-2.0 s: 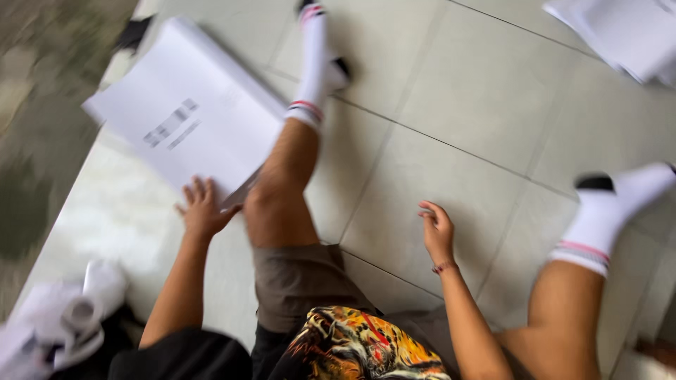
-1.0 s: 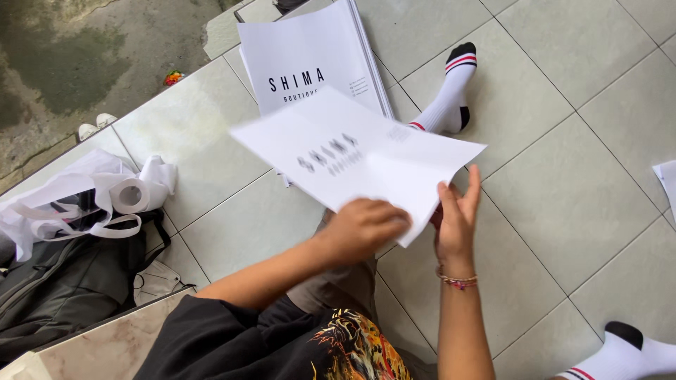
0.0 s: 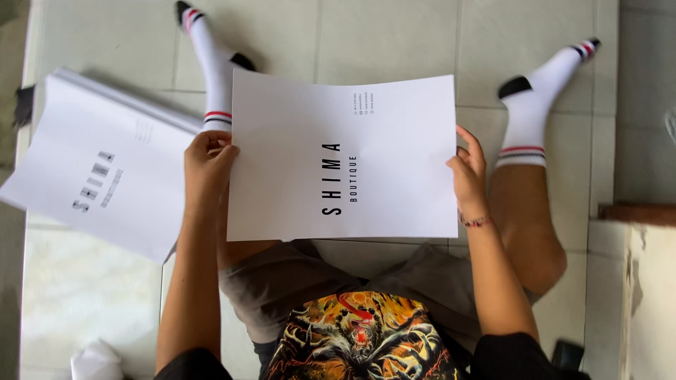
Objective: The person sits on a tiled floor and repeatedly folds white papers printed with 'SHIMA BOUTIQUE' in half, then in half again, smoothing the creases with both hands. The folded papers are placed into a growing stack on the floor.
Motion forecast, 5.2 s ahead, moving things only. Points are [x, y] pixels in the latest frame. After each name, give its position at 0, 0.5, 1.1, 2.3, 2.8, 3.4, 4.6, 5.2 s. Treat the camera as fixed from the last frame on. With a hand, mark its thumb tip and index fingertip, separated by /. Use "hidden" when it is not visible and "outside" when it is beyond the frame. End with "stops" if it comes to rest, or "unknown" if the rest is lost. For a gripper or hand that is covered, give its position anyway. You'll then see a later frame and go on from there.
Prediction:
white SHIMA BOUTIQUE paper: [343, 158] [362, 168] [367, 177] [388, 193] [360, 174] [403, 193] [381, 131] [375, 139]
left hand: [237, 147]/[232, 137] [293, 159]/[285, 150] [300, 148]/[292, 153] [401, 194]/[401, 180] [484, 193]/[484, 193] [452, 174]/[451, 164] [331, 182]/[313, 167] [343, 183]/[300, 157]
right hand: [449, 162]/[458, 124] [441, 171]/[454, 160] [458, 161]/[455, 160] [492, 199]/[491, 189] [491, 193]/[486, 191] [460, 197]/[498, 178] [337, 175]/[336, 149] [405, 190]/[406, 167]

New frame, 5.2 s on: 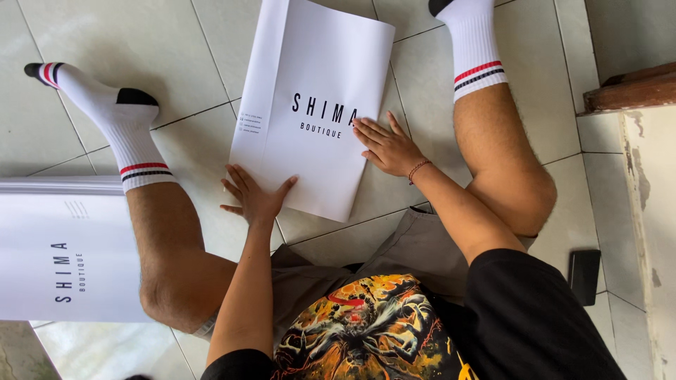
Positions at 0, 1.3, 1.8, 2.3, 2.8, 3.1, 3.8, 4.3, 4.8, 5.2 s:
white SHIMA BOUTIQUE paper: [314, 109] [315, 115] [339, 112] [342, 113] [345, 122] [344, 121] [335, 123] [340, 122] [329, 138] [339, 126]
left hand: [290, 177]/[236, 166] [293, 186]/[233, 172] [330, 223]/[280, 194] [304, 185]/[293, 158] [270, 92]/[249, 68] [275, 125]/[265, 96] [313, 224]/[296, 174] [326, 209]/[298, 168] [310, 167]/[285, 166] [303, 160]/[285, 157]
right hand: [361, 155]/[353, 130] [352, 195]/[362, 137] [313, 181]/[312, 151] [311, 170]/[312, 143] [313, 169]/[315, 140] [313, 168]/[314, 141] [309, 168]/[309, 141] [369, 125]/[389, 94] [377, 147]/[380, 120] [316, 145]/[304, 120]

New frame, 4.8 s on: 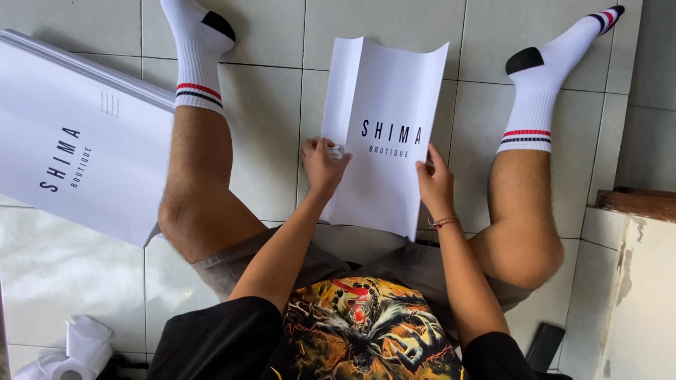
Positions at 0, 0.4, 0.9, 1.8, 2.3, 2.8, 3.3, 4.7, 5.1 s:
white SHIMA BOUTIQUE paper: [382, 137] [394, 129] [386, 122] [385, 127] [379, 125] [373, 130] [364, 119] [351, 116] [352, 118]
left hand: [351, 157]/[329, 147] [349, 148]/[330, 139] [340, 150]/[332, 140] [334, 153]/[329, 145] [334, 151]/[331, 144] [319, 152]/[325, 142] [354, 151]/[327, 130] [363, 167]/[358, 140] [364, 171]/[360, 145]
right hand: [423, 162]/[435, 140] [367, 139]/[368, 113] [344, 120]/[344, 96] [351, 66]/[349, 42] [340, 172]/[338, 149] [398, 152]/[407, 130] [366, 180]/[371, 154] [378, 110]/[376, 84] [372, 213]/[373, 172]

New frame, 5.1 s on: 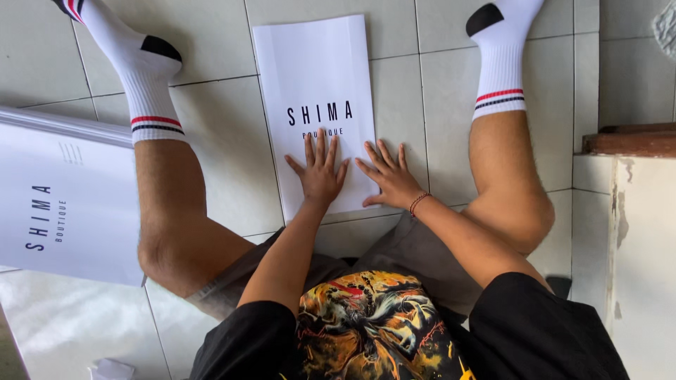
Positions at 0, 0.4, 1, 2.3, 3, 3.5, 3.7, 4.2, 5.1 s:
white SHIMA BOUTIQUE paper: [318, 118] [324, 129] outside outside outside hidden hidden hidden hidden
white SHIMA BOUTIQUE paper: [61, 203] [61, 203] [61, 203] [76, 187] [235, 160] [307, 113] [330, 119] [341, 141] [324, 148]
left hand: [347, 165]/[337, 140] [348, 158]/[336, 133] [158, 186]/[170, 176] [117, 250]/[124, 255] [86, 242]/[106, 238] [173, 149]/[156, 134] [225, 132]/[217, 119] [255, 147]/[246, 142] [365, 187]/[349, 101]
right hand: [363, 206]/[356, 164] [364, 179]/[381, 156] [446, 30]/[463, 20] [57, 238]/[91, 191] [293, 148]/[274, 100] [419, 115]/[428, 75] [419, 125]/[435, 92] [414, 121]/[419, 126] [388, 156]/[411, 173]

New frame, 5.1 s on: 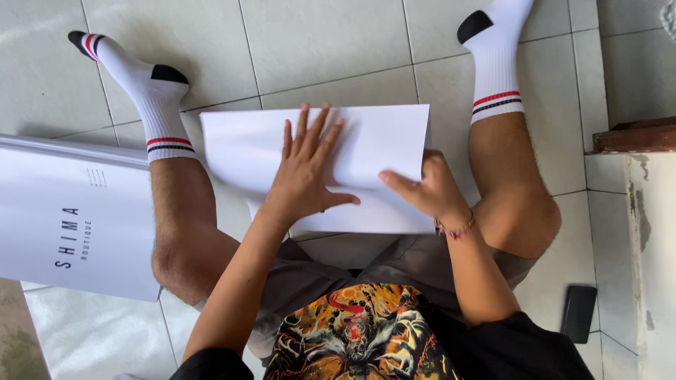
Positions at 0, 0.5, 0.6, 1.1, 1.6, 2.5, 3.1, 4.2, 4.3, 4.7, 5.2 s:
white SHIMA BOUTIQUE paper: [322, 164] [329, 193] [330, 191] [323, 196] [346, 204] [368, 94] [341, 109] [329, 128] [327, 128] [325, 129] [331, 124]
left hand: [358, 198]/[336, 118] [352, 196]/[336, 167] [349, 193]/[335, 167] [393, 211]/[366, 170] [396, 194]/[401, 191] [290, 179]/[297, 174] [305, 186]/[286, 166] [308, 181]/[250, 160] [308, 180]/[249, 159] [309, 179]/[249, 159] [309, 183]/[250, 165]
right hand: [372, 168]/[397, 183] [417, 197]/[431, 169] [420, 199]/[427, 173] [426, 194]/[424, 187] [484, 170]/[480, 168] [475, 169]/[441, 155] [303, 165]/[288, 147] [402, 122]/[401, 99] [403, 113]/[404, 90] [404, 91]/[412, 72] [372, 172]/[392, 123]

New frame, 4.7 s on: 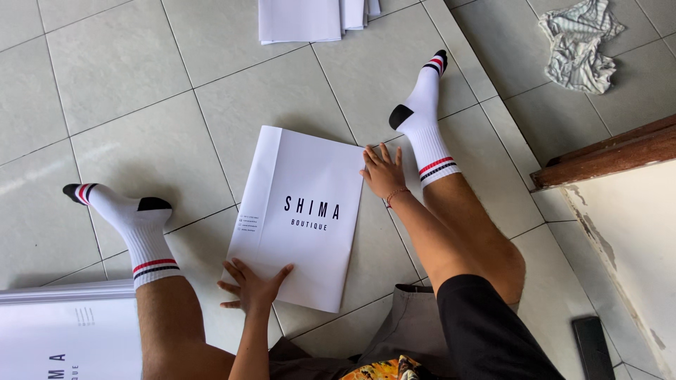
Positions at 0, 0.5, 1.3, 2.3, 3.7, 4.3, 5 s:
white SHIMA BOUTIQUE paper: [299, 216] [299, 214] [327, 209] [320, 209] [325, 226] [329, 225] [299, 254]
left hand: [292, 265]/[233, 259] [292, 269]/[235, 264] [351, 329]/[318, 295] [282, 194]/[265, 178] [328, 308]/[313, 255] [335, 299]/[313, 254] [156, 321]/[119, 354]
right hand: [361, 169]/[364, 153] [349, 246]/[357, 199] [316, 256]/[314, 231] [314, 253]/[313, 229] [315, 249]/[314, 224] outside [332, 288]/[323, 259]

